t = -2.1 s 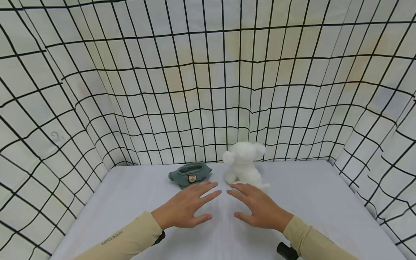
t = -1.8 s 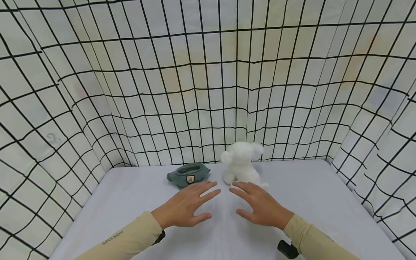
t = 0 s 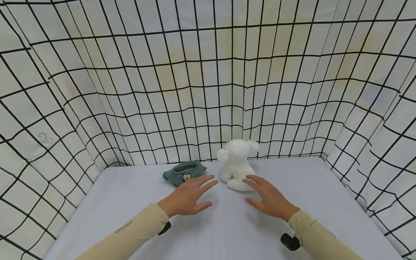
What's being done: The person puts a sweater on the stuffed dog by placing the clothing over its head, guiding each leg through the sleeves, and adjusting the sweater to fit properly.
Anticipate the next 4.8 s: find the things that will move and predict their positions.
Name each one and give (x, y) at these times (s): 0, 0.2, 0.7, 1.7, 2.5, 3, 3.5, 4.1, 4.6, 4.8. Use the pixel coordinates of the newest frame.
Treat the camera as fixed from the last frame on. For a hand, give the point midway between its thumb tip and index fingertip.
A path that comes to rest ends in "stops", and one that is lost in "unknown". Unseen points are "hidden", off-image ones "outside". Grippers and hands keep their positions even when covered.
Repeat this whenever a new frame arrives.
left hand: (207, 191) (207, 190) (209, 187) (211, 183) (216, 181) (220, 178) (222, 175) (223, 175) (217, 172) (217, 171)

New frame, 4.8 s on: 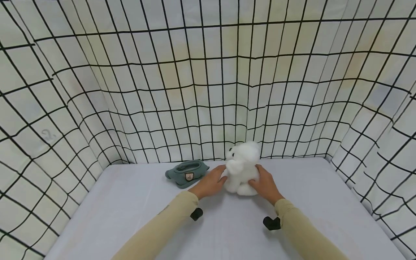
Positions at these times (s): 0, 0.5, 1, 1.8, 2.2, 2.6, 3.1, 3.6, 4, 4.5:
white stuffed dog: (242, 168) (247, 177) (243, 184) (235, 165) (238, 167) (236, 166) stops
left hand: (220, 170) (221, 175) (225, 187) (218, 174) (222, 174) (220, 174) (219, 174) (218, 178) (217, 179) (210, 182)
right hand: (243, 172) (246, 179) (239, 185) (235, 174) (230, 179) (234, 177) (234, 174) (234, 176) (236, 178) (236, 184)

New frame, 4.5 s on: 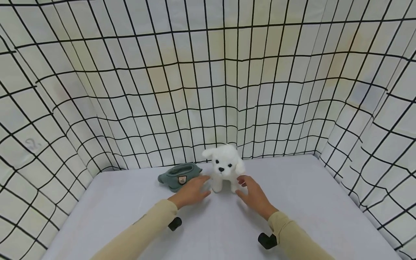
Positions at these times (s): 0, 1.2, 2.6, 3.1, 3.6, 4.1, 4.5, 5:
green sweater with patch: (180, 176) (184, 175) (191, 199) (191, 202) (196, 200) (208, 200) (213, 199) (218, 187)
left hand: (203, 183) (175, 178) (180, 193) (177, 194) (182, 190) (194, 191) (198, 190) (200, 181)
right hand: (228, 185) (195, 190) (189, 188) (190, 192) (198, 189) (210, 190) (218, 192) (221, 189)

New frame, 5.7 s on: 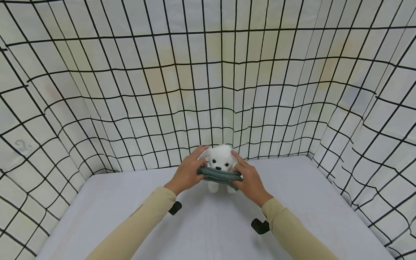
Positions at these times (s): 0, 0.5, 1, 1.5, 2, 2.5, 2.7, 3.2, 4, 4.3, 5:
white stuffed dog: (221, 165) (222, 167) (223, 176) (224, 178) (223, 178) (222, 175) (224, 176) (221, 172) stops
green sweater with patch: (220, 176) (222, 174) (224, 172) (223, 169) (222, 168) (222, 178) (223, 180) (220, 184) (219, 183) (220, 183) (220, 179)
left hand: (196, 170) (200, 169) (205, 167) (207, 169) (206, 169) (206, 169) (206, 171) (203, 170) (203, 184) (206, 184) (205, 177)
right hand: (224, 177) (226, 172) (225, 165) (224, 166) (225, 166) (224, 166) (227, 168) (229, 168) (206, 159) (208, 161) (215, 162)

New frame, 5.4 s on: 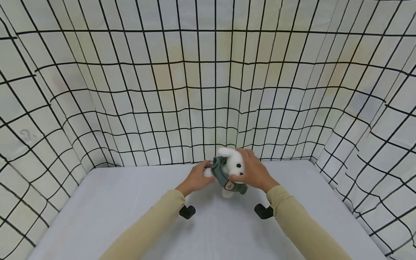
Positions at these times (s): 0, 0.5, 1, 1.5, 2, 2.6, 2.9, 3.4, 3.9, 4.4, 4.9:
white stuffed dog: (227, 172) (221, 183) (217, 192) (215, 192) (214, 193) (213, 196) stops
green sweater with patch: (225, 178) (219, 185) (216, 194) (216, 193) (216, 194) (215, 200) stops
left hand: (206, 172) (200, 172) (201, 179) (196, 178) (197, 179) (198, 180) (200, 181) stops
right hand: (225, 163) (223, 172) (222, 180) (214, 167) (211, 170) (207, 181) stops

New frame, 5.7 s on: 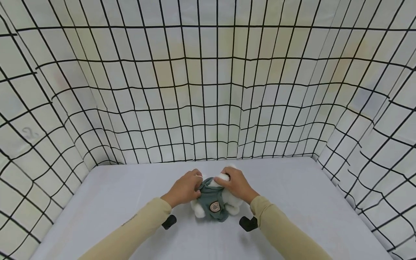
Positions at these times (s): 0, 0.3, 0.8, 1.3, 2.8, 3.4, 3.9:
white stuffed dog: (216, 196) (216, 197) (217, 198) (217, 197) (218, 195) (219, 191) (224, 183)
green sweater with patch: (213, 200) (214, 201) (216, 202) (217, 202) (215, 198) (215, 193) (221, 181)
left hand: (190, 191) (195, 187) (206, 185) (207, 186) (191, 201) (196, 205) (202, 186)
right hand: (210, 179) (206, 182) (208, 185) (211, 184) (225, 190) (225, 188) (234, 174)

